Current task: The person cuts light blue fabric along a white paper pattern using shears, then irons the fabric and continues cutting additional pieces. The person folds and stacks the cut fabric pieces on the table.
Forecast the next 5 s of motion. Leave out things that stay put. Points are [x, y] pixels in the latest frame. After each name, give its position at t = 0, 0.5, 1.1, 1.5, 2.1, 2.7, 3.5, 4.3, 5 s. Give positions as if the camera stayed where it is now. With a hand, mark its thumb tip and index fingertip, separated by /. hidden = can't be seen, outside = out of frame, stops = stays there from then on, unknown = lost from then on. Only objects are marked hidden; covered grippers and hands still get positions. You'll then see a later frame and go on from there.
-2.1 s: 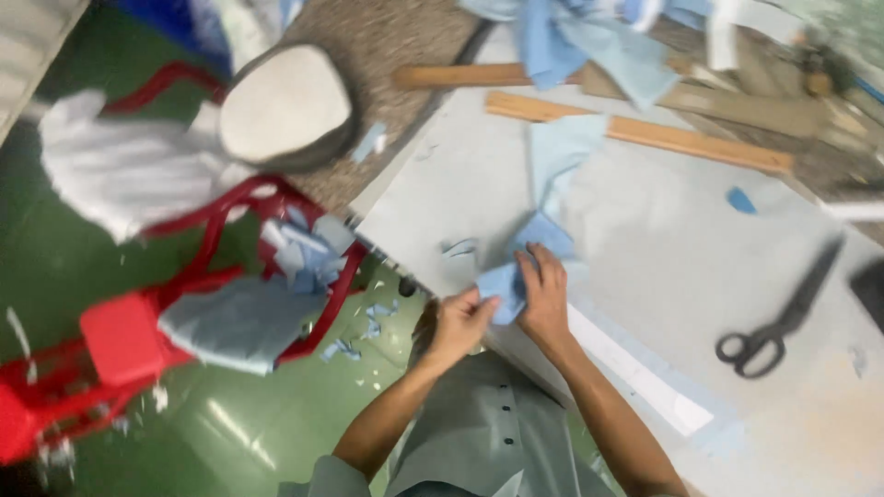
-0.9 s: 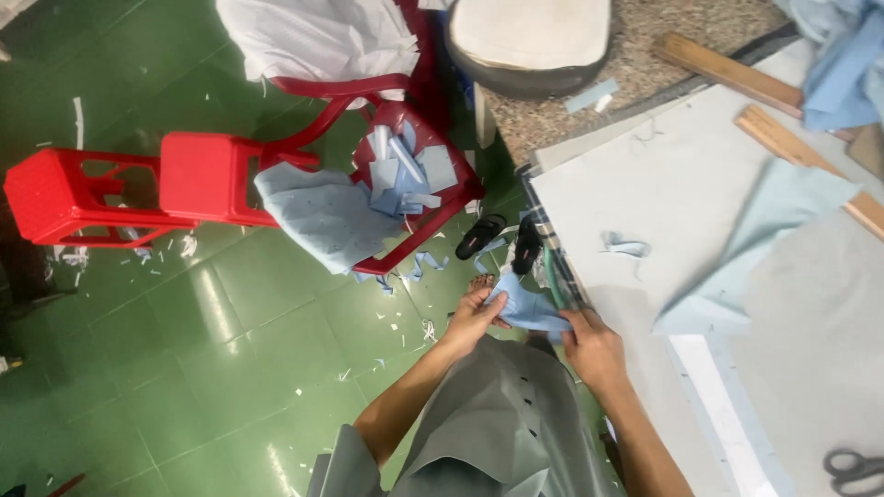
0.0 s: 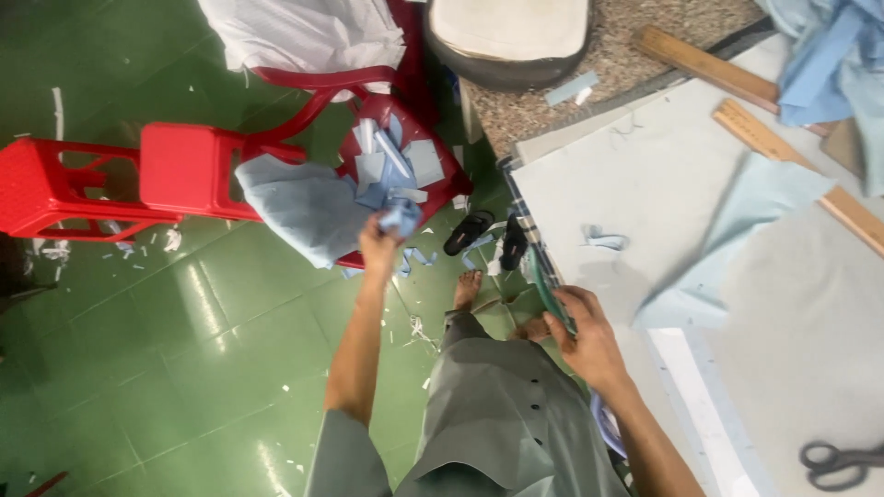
blue folded fabric piece: [399, 218] [389, 184] stops
pale blue triangular fabric scrap: [736, 232] [736, 232] [743, 223] [726, 483] hidden hidden hidden hidden hidden
light blue collar piece with white strip: [700, 414] [700, 414] [700, 414] [700, 414] [700, 414] [744, 326] [713, 352] [686, 186] [598, 193]
light blue fabric panel: hidden hidden hidden hidden hidden hidden hidden outside [717, 256]
left hand: [398, 227]/[391, 211] [436, 244]/[434, 233] [706, 278]/[697, 256] outside/[679, 471] [764, 265]/[752, 257] [688, 213]/[673, 201] [697, 327]/[675, 301] [687, 166]/[669, 160] [573, 187]/[566, 174]
right hand: [547, 314]/[552, 291] [601, 360]/[622, 338] [710, 481]/[732, 478] [743, 460]/[775, 455] [760, 496]/[789, 495] [663, 404]/[690, 391] [769, 393]/[794, 388] outside [700, 331]/[723, 319]

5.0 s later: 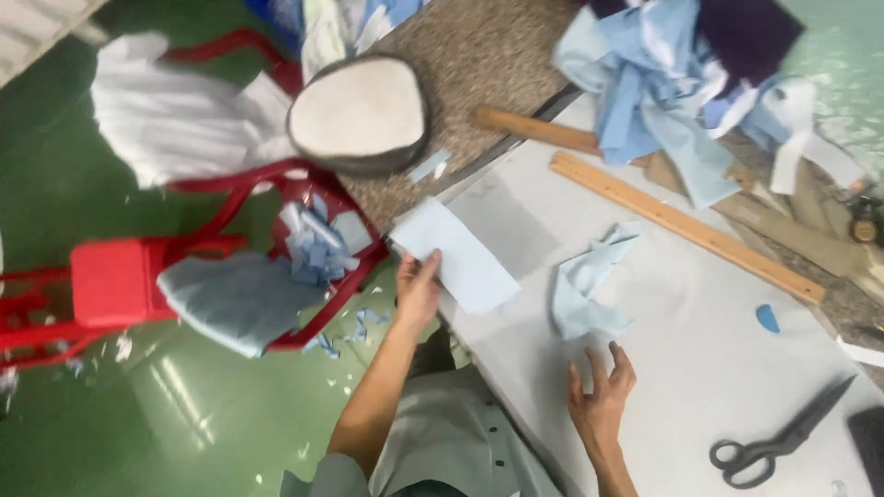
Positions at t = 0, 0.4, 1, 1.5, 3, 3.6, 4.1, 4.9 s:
light blue collar piece with white strip: [457, 255] [273, 268] hidden hidden hidden hidden hidden hidden
light blue fabric panel: [587, 283] [587, 283] [587, 283] [603, 282] [600, 387] [588, 377] [593, 380] [586, 360]
left hand: [436, 254]/[429, 243] [277, 271]/[259, 288] [480, 302]/[485, 275] [599, 337]/[624, 315] [588, 419]/[609, 421] [534, 338]/[568, 312] [557, 321]/[558, 308] [496, 298]/[512, 302]
right hand: [574, 365]/[587, 350] [531, 356]/[544, 341] [585, 415]/[615, 407] [729, 470]/[769, 476] [616, 455]/[629, 428] [686, 486]/outside [681, 438]/[686, 447] [629, 478]/[639, 476]

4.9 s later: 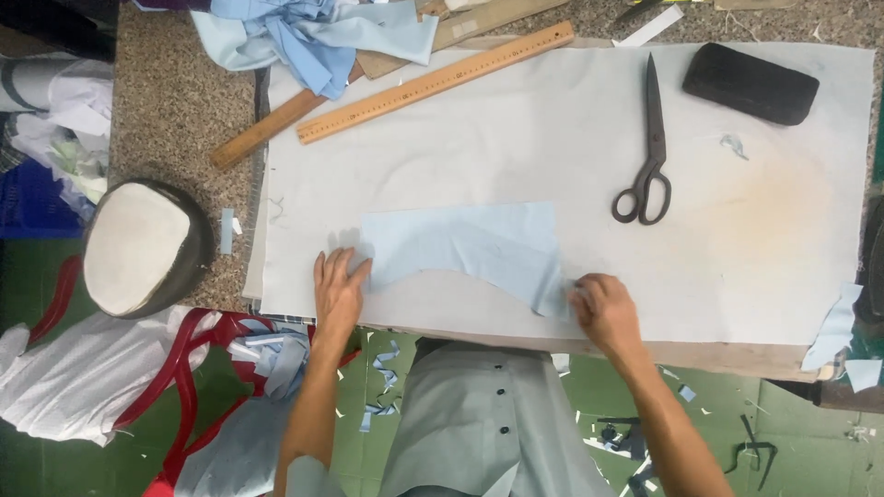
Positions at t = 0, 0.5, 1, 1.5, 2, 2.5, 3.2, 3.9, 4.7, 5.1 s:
light blue fabric panel: [467, 246] [476, 251] [466, 244] [472, 253] [465, 248] [463, 249] [454, 245] [452, 237] stops
large black shears: [652, 159] [655, 154] [691, 187] [685, 270] [623, 274] [598, 274] [553, 269] [515, 267] [471, 257] [454, 259]
left hand: [355, 273]/[370, 263] [486, 246]/[448, 222] [594, 301]/[555, 281] [590, 316]/[559, 319] [579, 314]/[560, 312] [575, 317]/[559, 313] [569, 316]/[557, 312] [572, 290]/[560, 307] [580, 291]/[564, 307] [585, 291]/[566, 305]
right hand: [574, 294]/[579, 285] [635, 202]/[652, 172] [714, 240]/[697, 217] [737, 287]/[717, 285] [665, 289]/[659, 289] [631, 293]/[630, 291] [578, 285]/[590, 286] [530, 279]/[547, 289] [488, 268]/[498, 275] [466, 271]/[482, 275]

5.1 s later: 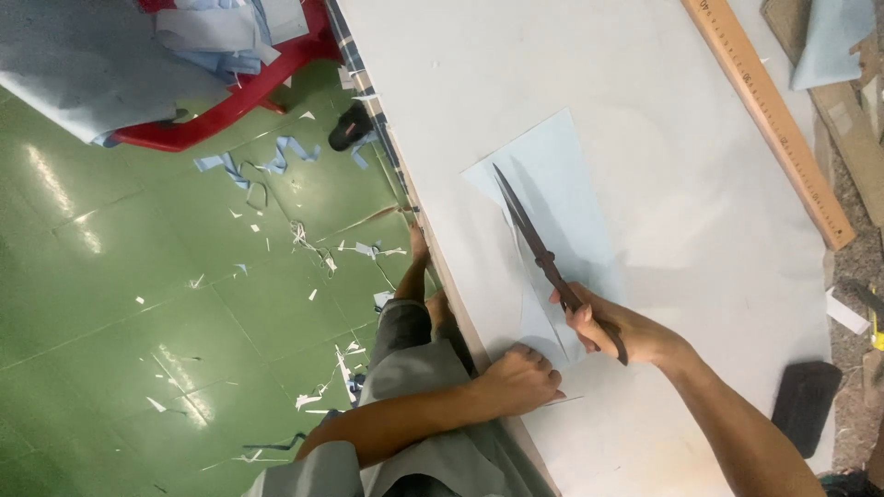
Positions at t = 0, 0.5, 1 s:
light blue fabric panel: [557, 221] [559, 246] [559, 246]
large black shears: [544, 260] [639, 334] [679, 455]
narrow light blue fabric offcut: [533, 318] [537, 332] [232, 372]
left hand: [563, 398]/[536, 385] [538, 377]/[536, 364] [308, 335]/[285, 331]
right hand: [568, 309]/[549, 309] [656, 402]/[614, 372] outside/[628, 454]

